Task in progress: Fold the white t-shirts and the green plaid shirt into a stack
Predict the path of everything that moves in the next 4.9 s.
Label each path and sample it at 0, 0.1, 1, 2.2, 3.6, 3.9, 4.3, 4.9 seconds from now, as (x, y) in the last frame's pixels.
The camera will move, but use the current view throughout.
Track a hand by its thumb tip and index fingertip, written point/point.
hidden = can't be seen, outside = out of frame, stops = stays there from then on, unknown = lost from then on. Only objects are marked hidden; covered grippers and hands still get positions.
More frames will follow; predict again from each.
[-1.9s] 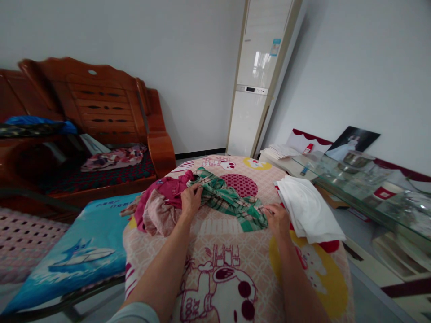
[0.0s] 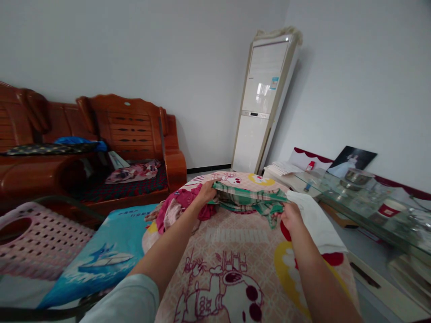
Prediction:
green plaid shirt: (246, 198) (247, 199) (260, 183) (233, 230) stops
right hand: (277, 198)/(275, 201) (277, 197)/(276, 197) (344, 175)/(365, 154) (278, 228)/(274, 223) unknown

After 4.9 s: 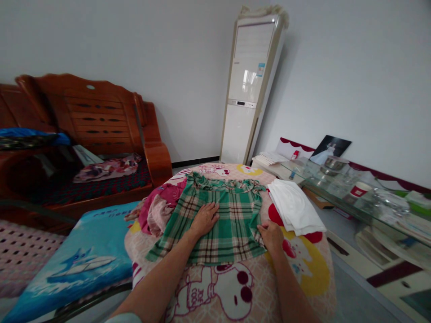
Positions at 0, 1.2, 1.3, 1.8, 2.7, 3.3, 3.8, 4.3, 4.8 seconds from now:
right hand: (259, 225)/(261, 229) (260, 233)/(264, 240) (260, 232)/(265, 240) (293, 227)/(294, 229) (266, 198)/(265, 195) (260, 196)/(257, 197) (258, 191)/(257, 195) (263, 187)/(262, 189) (264, 187)/(262, 187)

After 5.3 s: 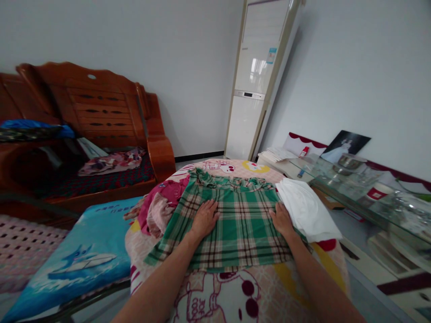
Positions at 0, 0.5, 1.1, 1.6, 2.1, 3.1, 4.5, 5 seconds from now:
green plaid shirt: (229, 221) (230, 222) (230, 221) (231, 222) (232, 220) (231, 219) (237, 218) (238, 218)
left hand: (218, 214)/(218, 204) (218, 214)/(218, 205) (210, 211)/(211, 203) (230, 196)/(230, 193) (238, 182)/(238, 178) (191, 193)/(191, 187) (204, 192)/(208, 189) (201, 185)/(206, 182)
right hand: (270, 212)/(272, 205) (254, 220)/(257, 209) (247, 224)/(250, 213) (247, 224)/(249, 213) (247, 224)/(249, 213) (248, 224)/(250, 214) (248, 222)/(244, 218) (197, 231)/(190, 228)

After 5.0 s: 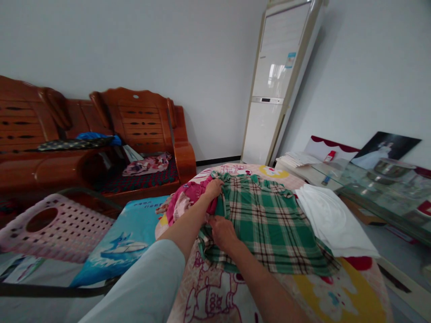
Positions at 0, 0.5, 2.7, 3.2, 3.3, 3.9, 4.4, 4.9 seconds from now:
green plaid shirt: (255, 221) (257, 220) (264, 222) (263, 220) (263, 223) (263, 224) (261, 224) (263, 219)
left hand: (219, 186)/(224, 184) (219, 187)/(221, 188) (245, 178)/(248, 172) (228, 195)/(230, 187) (228, 194)/(229, 187) (231, 194)/(234, 188) (226, 195)/(229, 192) (224, 198)/(230, 194)
right hand: (215, 229)/(209, 226) (231, 235)/(223, 232) (254, 250)/(247, 250) (253, 244)/(248, 246) (254, 235)/(249, 238) (252, 194)/(248, 191) (250, 195)/(250, 193) (255, 210)/(251, 205)

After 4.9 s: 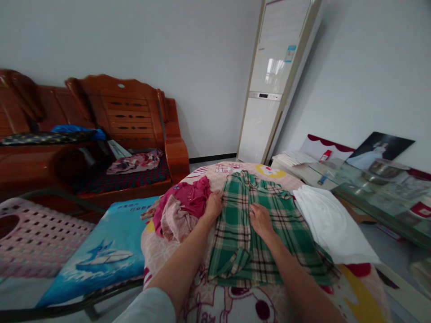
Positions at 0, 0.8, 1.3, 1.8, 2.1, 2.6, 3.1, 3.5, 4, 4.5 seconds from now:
left hand: (219, 200)/(225, 195) (222, 227)/(217, 230) (219, 225)/(220, 220) (239, 213)/(237, 201) (250, 217)/(250, 204) (249, 217)/(249, 204) (249, 217)/(249, 204) (255, 213)/(254, 204) (286, 199)/(290, 198) (283, 178)/(286, 180)
right hand: (252, 213)/(248, 208) (256, 239)/(253, 239) (245, 254)/(248, 238) (240, 261)/(246, 241) (244, 253)/(247, 241) (330, 251)/(326, 248) (314, 244)/(313, 244) (308, 245)/(307, 245) (309, 248)/(307, 247) (314, 251)/(315, 250)

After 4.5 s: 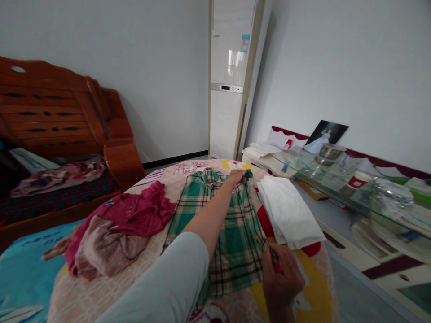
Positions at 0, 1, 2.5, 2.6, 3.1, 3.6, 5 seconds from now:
green plaid shirt: (219, 224) (212, 229) (208, 230) (208, 230) stops
right hand: (268, 248)/(268, 247) (222, 279)/(220, 283) (218, 264)/(220, 271) (215, 266)/(217, 272) (166, 307)/(172, 307) (174, 293)/(171, 306) (252, 257)/(262, 270)

